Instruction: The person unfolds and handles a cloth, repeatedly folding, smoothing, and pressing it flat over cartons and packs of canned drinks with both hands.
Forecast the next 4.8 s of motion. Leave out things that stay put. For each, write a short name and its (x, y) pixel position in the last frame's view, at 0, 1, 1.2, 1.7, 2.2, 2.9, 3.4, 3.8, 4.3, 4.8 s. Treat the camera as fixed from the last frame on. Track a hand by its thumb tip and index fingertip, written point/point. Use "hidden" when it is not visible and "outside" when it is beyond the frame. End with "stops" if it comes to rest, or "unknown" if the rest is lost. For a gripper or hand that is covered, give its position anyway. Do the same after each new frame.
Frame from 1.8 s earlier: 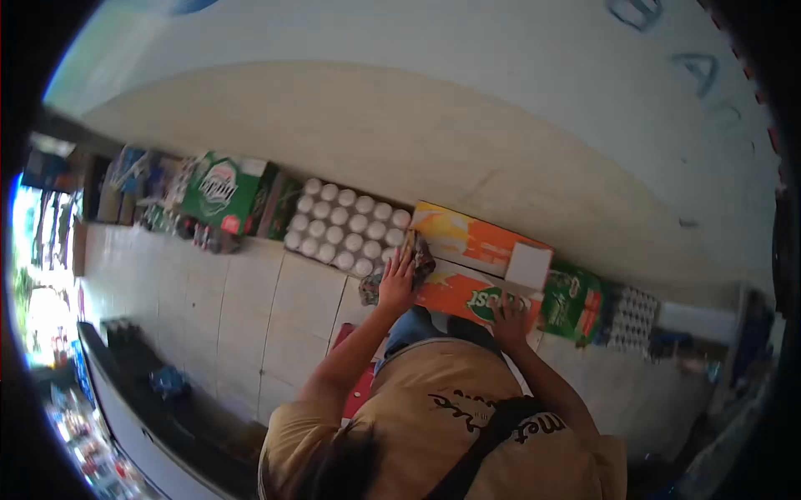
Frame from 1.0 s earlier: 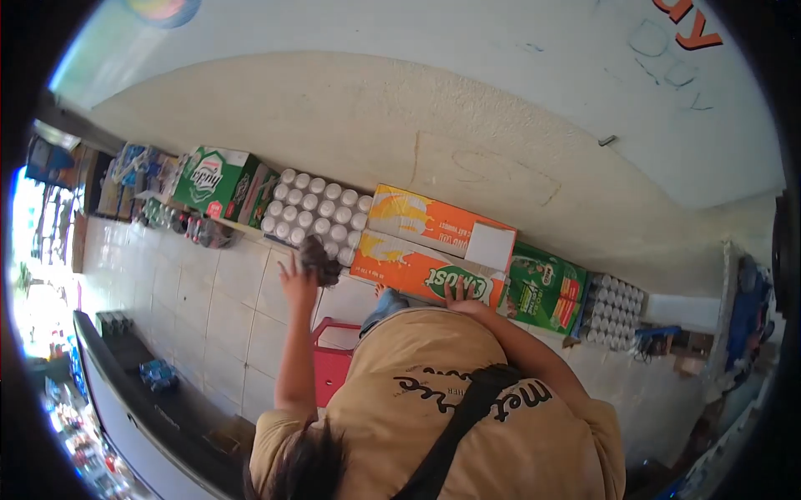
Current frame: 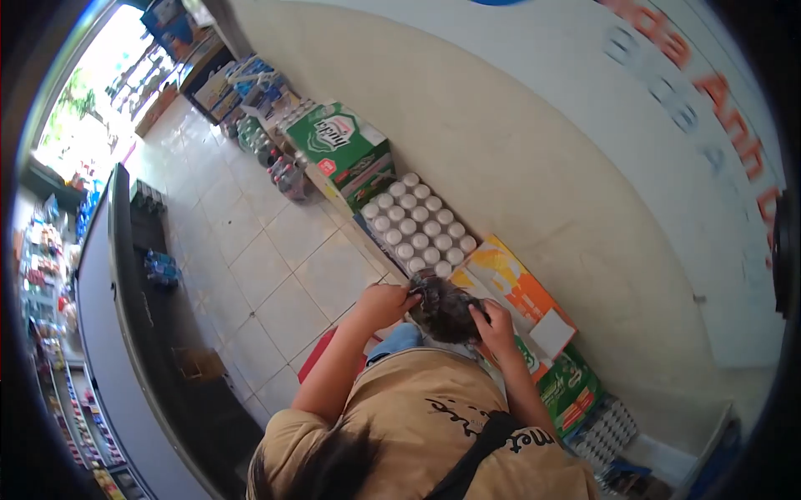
dark patterned cloth: (444, 309) (413, 227) (403, 194) (399, 191) (388, 232) (411, 221) (416, 217) (438, 243) (413, 215) (433, 245)
left hand: (417, 296)/(402, 299) (379, 266)/(391, 267) (387, 241)/(402, 236) (390, 217)/(396, 216) (360, 209)/(363, 218) (372, 219)/(372, 200) (403, 221)/(413, 199) (404, 259)/(427, 246) (377, 220)/(389, 214) (400, 265)/(406, 268)
right hand: (470, 310)/(476, 311) (420, 206)/(420, 196) (382, 185)/(398, 167) (399, 179)/(417, 159) (428, 242)/(431, 242) (419, 261)/(435, 255) (408, 263)/(418, 252) (407, 290)/(424, 273) (395, 257)/(413, 236) (395, 268)/(407, 263)

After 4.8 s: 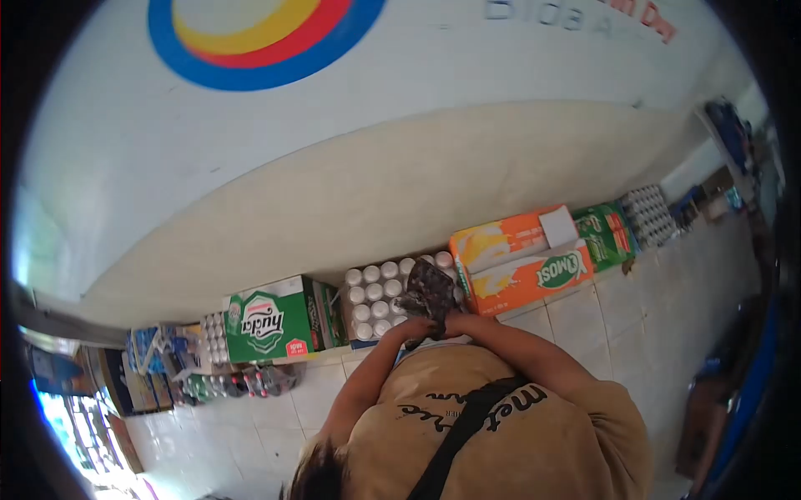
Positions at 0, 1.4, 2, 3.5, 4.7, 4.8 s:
dark patterned cloth: (429, 292) (551, 269) (489, 243) (566, 239) (503, 272) (451, 279)
left hand: (433, 332)/(437, 327) (557, 279)/(564, 263) (478, 256)/(476, 237) (567, 252)/(579, 243) (503, 298)/(509, 284) (454, 306)/(454, 288)
right hand: (434, 339)/(432, 325) (565, 286)/(573, 260) (553, 282)/(563, 258) (574, 286)/(584, 263) (562, 288)/(570, 263) (555, 288)/(562, 268)

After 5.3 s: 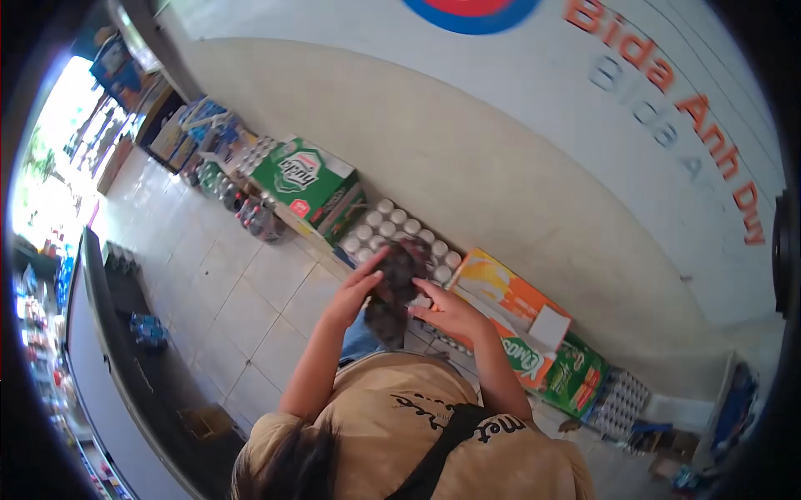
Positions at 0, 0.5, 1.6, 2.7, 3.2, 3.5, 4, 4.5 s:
dark patterned cloth: (396, 287) (284, 231) (282, 166) (311, 187) (277, 166) (269, 149) (308, 178) (304, 230)
left hand: (379, 279)/(383, 253) (268, 227)/(277, 215) (275, 175)/(268, 165) (324, 188)/(320, 179) (280, 177)/(275, 169) (274, 156)/(270, 147) (317, 185)/(319, 179) (307, 212)/(314, 211)
right hand: (412, 311)/(419, 284) (306, 231)/(329, 204) (289, 149)/(289, 136) (325, 190)/(327, 181) (279, 179)/(279, 169) (270, 155)/(270, 143) (312, 181)/(320, 174) (302, 231)/(316, 200)

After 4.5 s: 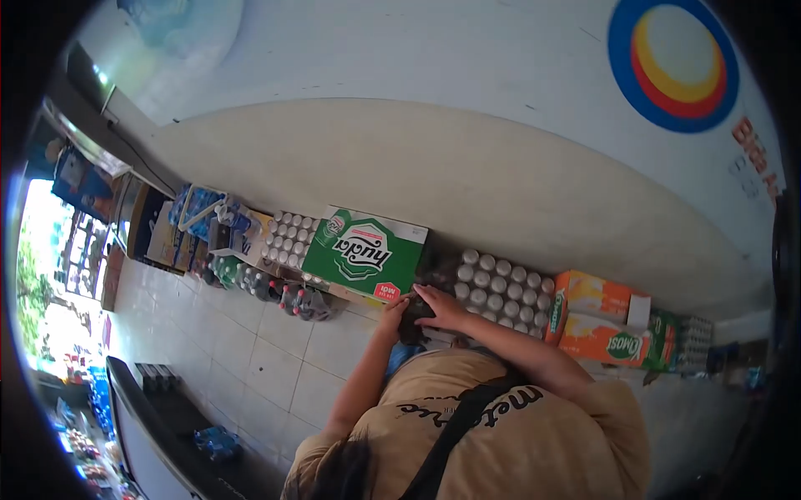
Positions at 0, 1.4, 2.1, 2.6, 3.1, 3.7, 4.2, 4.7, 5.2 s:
dark patterned cloth: (414, 319) (484, 407) (562, 394) (593, 370) (579, 332) (594, 331) (615, 342) (687, 313) (624, 332)
left hand: (406, 297)/(411, 292) (443, 381)/(461, 371) (566, 348)/(551, 354) (592, 343)/(597, 338) (573, 276)/(577, 279) (606, 332)/(604, 324) (581, 339)/(581, 330) (663, 299)/(673, 288) (596, 363)/(595, 354)
right hand: (417, 322)/(417, 283) (511, 415)/(520, 407) (594, 402)/(581, 398) (619, 400)/(603, 388) (608, 363)/(593, 351) (583, 346)/(584, 338) (644, 349)/(645, 339) (697, 336)/(699, 329) (633, 366)/(630, 360)

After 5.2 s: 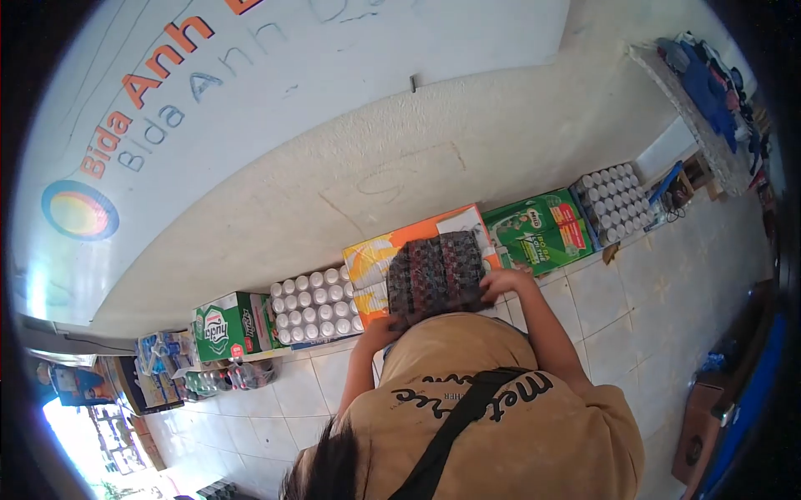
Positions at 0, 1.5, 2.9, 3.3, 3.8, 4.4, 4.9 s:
dark patterned cloth: (436, 275) (416, 282) (381, 268) (431, 249) (409, 287) (419, 280) (389, 300)
left hand: (401, 331)/(400, 321) (411, 317)/(410, 294) (387, 297)/(380, 277) (446, 277)/(444, 261) (419, 318)/(422, 298) (425, 315)/(429, 295) (377, 328)/(385, 316)
right hand: (482, 301)/(481, 293) (442, 318)/(433, 292) (415, 288)/(402, 270) (468, 268)/(463, 260) (451, 302)/(448, 295) (458, 301)/(460, 290) (414, 331)/(420, 322)

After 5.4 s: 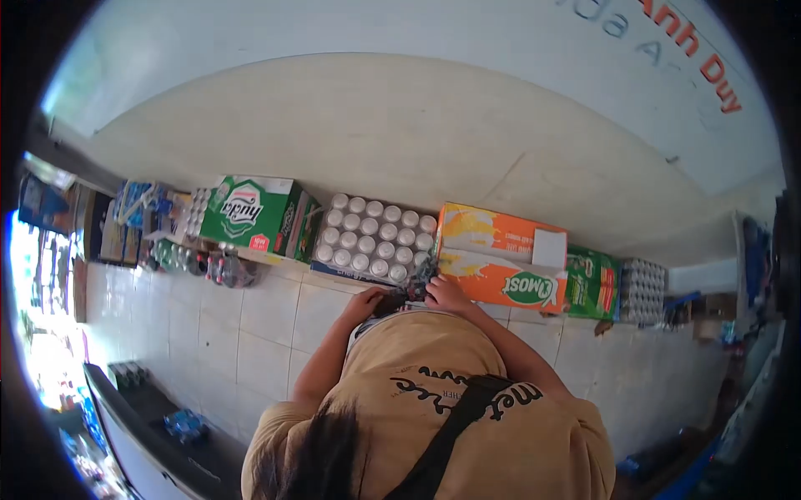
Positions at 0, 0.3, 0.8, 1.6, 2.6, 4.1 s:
dark patterned cloth: (403, 295) (407, 304) (388, 251) (359, 225) (345, 234) (462, 280)
left hand: (383, 297)/(384, 291) (389, 319)/(387, 308) (362, 279)/(365, 263) (371, 240)/(371, 222) (354, 255)/(352, 236) (453, 255)/(466, 260)
right hand: (428, 299)/(434, 292) (439, 296)/(444, 289) (423, 249)/(430, 243) (387, 239)/(378, 211) (368, 252)/(357, 228) (484, 286)/(487, 264)

